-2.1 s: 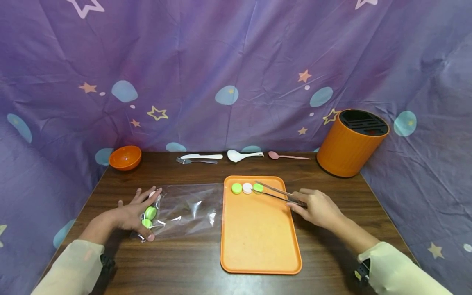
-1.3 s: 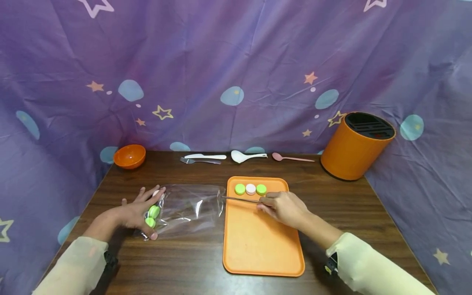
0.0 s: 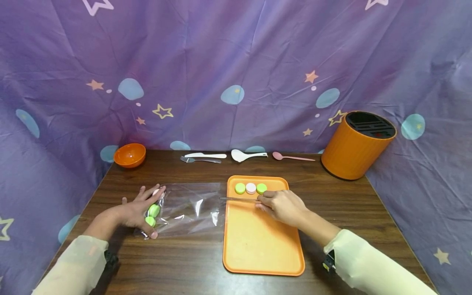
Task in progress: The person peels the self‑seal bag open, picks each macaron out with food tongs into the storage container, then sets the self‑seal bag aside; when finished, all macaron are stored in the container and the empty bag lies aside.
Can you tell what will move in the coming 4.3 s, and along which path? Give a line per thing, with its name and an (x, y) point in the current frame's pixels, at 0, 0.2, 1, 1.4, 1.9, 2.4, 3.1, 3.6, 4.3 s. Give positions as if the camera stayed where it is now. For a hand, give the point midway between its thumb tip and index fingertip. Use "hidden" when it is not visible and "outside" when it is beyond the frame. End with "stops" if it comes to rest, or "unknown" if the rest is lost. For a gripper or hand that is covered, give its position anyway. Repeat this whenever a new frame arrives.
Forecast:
metal food tongs: (248, 201) (238, 198) (204, 201) (202, 205) (190, 211) (185, 211) (182, 208) (183, 207) (204, 201)
green macaron: (154, 211) (154, 211) (154, 211) (154, 211) (154, 211) (154, 211) (154, 211) (154, 210) (174, 201)
left hand: (171, 208) (171, 208) (170, 207) (171, 207) (171, 206) (169, 206) (170, 207) (170, 207) (160, 207)
right hand: (264, 204) (257, 202) (227, 204) (229, 208) (214, 212) (208, 211) (203, 208) (207, 208) (224, 203)

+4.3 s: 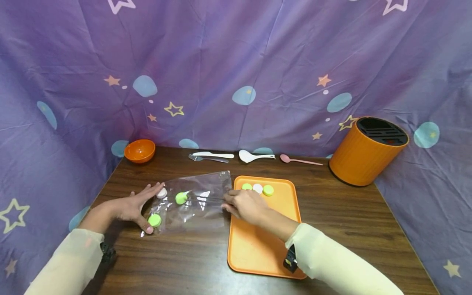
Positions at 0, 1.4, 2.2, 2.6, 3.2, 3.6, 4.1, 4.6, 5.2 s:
metal food tongs: (211, 199) (277, 204) (279, 198) (265, 198) (254, 194) (248, 200) (252, 195) (252, 190) (254, 192)
green macaron: (181, 198) (246, 198) stops
right hand: (231, 202) (292, 210) (293, 206) (282, 202) (273, 199) (260, 201) (266, 197) (271, 191) (274, 193)

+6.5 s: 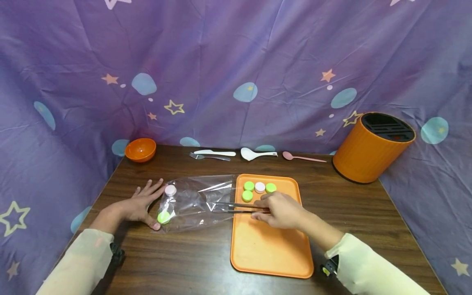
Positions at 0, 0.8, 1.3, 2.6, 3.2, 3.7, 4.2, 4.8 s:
metal food tongs: (240, 208) (240, 205) (259, 199) (224, 210) (204, 210) (194, 213) (203, 213) (243, 203)
green macaron: (164, 217) (164, 217) (164, 217) (164, 217) (164, 217) (164, 217) (172, 216) (211, 200)
right hand: (259, 211) (257, 206) (270, 202) (244, 211) (223, 209) (211, 212) (223, 214) (257, 205)

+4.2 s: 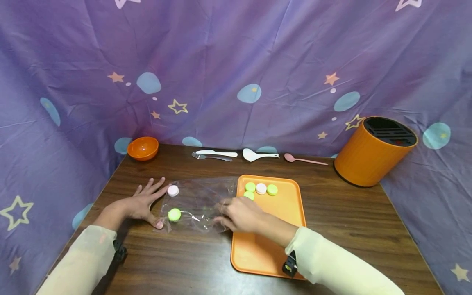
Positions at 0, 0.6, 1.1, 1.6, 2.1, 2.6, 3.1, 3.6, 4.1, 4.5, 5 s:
metal food tongs: (204, 213) (244, 203) (279, 206) (291, 208) (291, 207) (291, 207) (291, 208) (292, 202) (267, 194) (244, 195) (221, 195)
green macaron: (174, 215) (213, 200) (248, 198) (262, 199) stops
right hand: (225, 214) (259, 205) (294, 209) (304, 213) (305, 215) (304, 213) (304, 214) (308, 207) (286, 198) (263, 198) (244, 197)

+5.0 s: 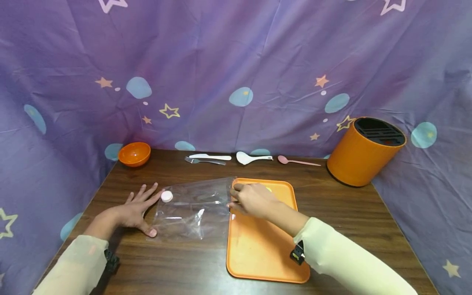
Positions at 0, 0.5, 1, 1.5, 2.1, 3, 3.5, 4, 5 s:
metal food tongs: (215, 199) (199, 197) (193, 196) (193, 197) (209, 196) (254, 199) (277, 198) (294, 203) (294, 210)
pale pink macaron: (167, 196) (167, 196) (167, 196) (169, 195) (182, 195) (224, 196) (249, 193) (267, 197) (267, 202)
right hand: (238, 200) (224, 201) (216, 203) (213, 202) (229, 201) (268, 202) (293, 202) (310, 206) (309, 214)

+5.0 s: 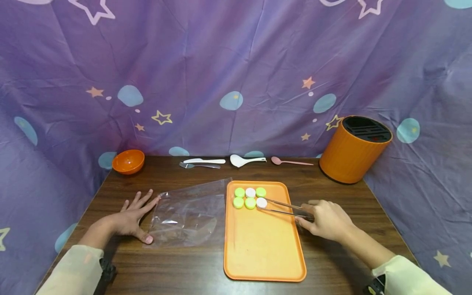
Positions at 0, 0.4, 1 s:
metal food tongs: (288, 209) (293, 207) (324, 205)
right hand: (303, 212) (311, 212) (340, 219)

